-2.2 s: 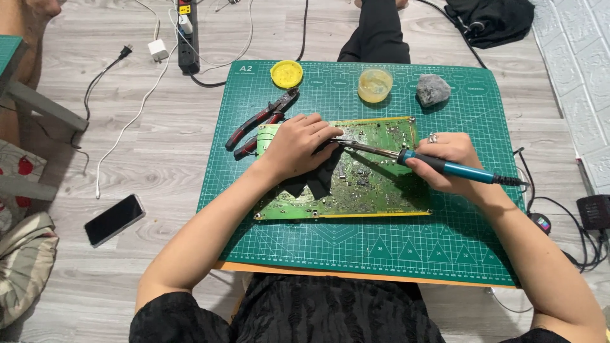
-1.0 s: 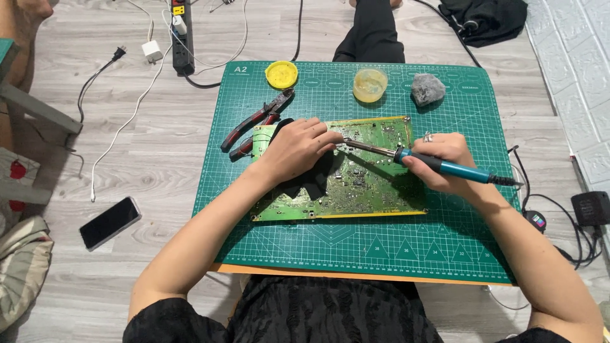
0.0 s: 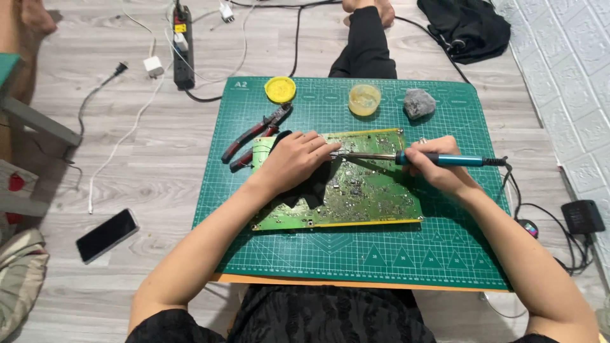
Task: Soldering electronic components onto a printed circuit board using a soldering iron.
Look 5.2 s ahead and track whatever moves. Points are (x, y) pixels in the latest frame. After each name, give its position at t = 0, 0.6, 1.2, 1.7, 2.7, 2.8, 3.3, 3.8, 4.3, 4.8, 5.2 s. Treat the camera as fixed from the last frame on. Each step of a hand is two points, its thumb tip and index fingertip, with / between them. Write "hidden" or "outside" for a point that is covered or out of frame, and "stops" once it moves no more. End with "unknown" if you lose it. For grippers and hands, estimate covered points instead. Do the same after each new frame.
teal soldering iron: (419, 158) (412, 166) (408, 166) (411, 168) (417, 178) (417, 176) (409, 188) (409, 189) (413, 182) stops
right hand: (405, 150)/(408, 174) (396, 163)/(410, 176) (393, 164)/(406, 174) (394, 169)/(410, 176) (400, 177)/(412, 176) (399, 175)/(411, 173) (392, 185)/(405, 177) (390, 185)/(409, 180) (396, 180)/(412, 177) stops

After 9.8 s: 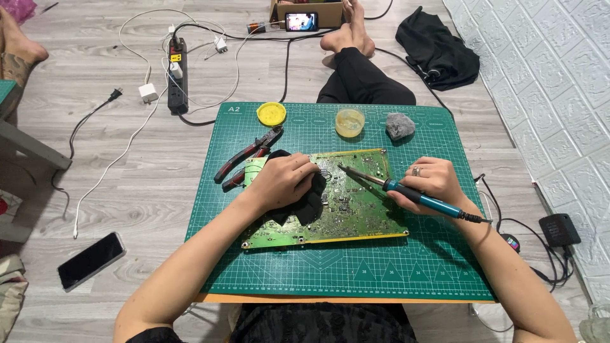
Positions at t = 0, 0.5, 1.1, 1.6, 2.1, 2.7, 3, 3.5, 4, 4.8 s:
teal soldering iron: (408, 192) (405, 195) (397, 198) stops
right hand: (392, 189)/(405, 190) (388, 192)/(400, 192) (381, 195)/(393, 194) stops

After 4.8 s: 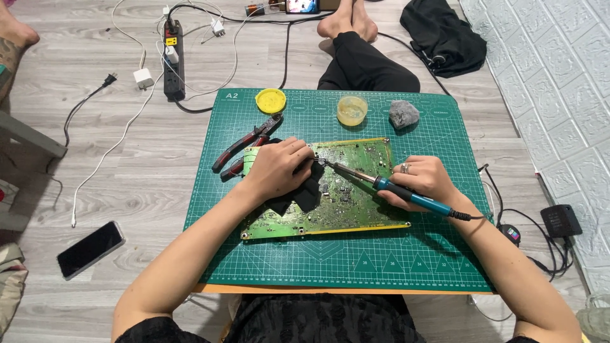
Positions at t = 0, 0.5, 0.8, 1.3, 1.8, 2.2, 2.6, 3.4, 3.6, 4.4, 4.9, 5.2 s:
teal soldering iron: (398, 191) (398, 190) (400, 190) (403, 187) (404, 186) (405, 186) (406, 185) (405, 186) (405, 186) (405, 185) (407, 179) (407, 166)
right hand: (381, 188)/(397, 187) (381, 188)/(397, 186) (382, 188)/(398, 186) (386, 184)/(400, 182) (387, 183)/(401, 182) (387, 183)/(399, 181) (388, 183)/(401, 182) (388, 183)/(401, 182) (388, 183)/(401, 182) (388, 182)/(402, 181) (391, 177)/(400, 186) (394, 158)/(398, 184)

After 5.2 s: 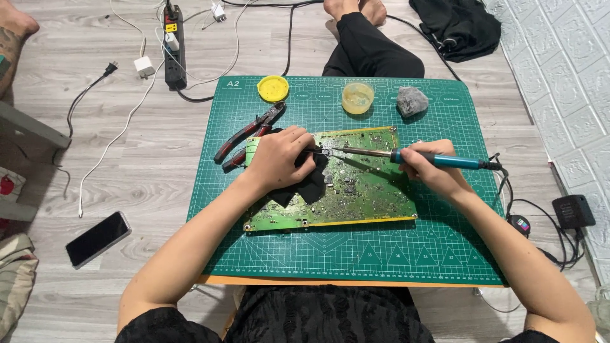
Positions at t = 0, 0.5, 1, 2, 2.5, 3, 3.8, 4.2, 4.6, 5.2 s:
right hand: (402, 149)/(406, 176) (395, 152)/(402, 175) (394, 152)/(399, 176) (397, 152)/(400, 174) (395, 155)/(400, 176) (393, 156)/(400, 177) stops

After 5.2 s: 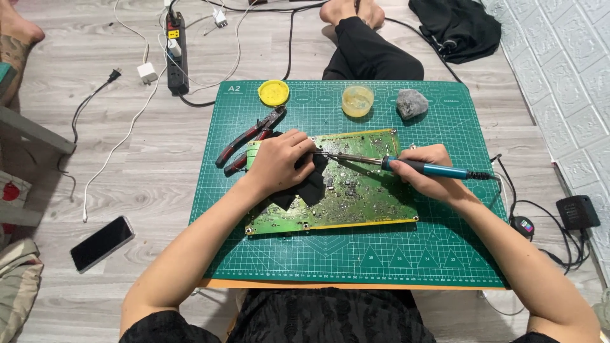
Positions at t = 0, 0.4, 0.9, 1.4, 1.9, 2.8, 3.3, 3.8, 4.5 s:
teal soldering iron: (408, 166) (409, 166) (408, 166) (408, 166) (409, 166) (408, 166) (410, 165) (418, 162) (421, 161)
right hand: (390, 163)/(403, 180) (392, 162)/(403, 179) (391, 162)/(401, 179) (392, 162)/(402, 180) (392, 162)/(402, 181) (392, 163)/(404, 181) (394, 162)/(404, 180) (401, 158)/(407, 178) (404, 153)/(407, 172)

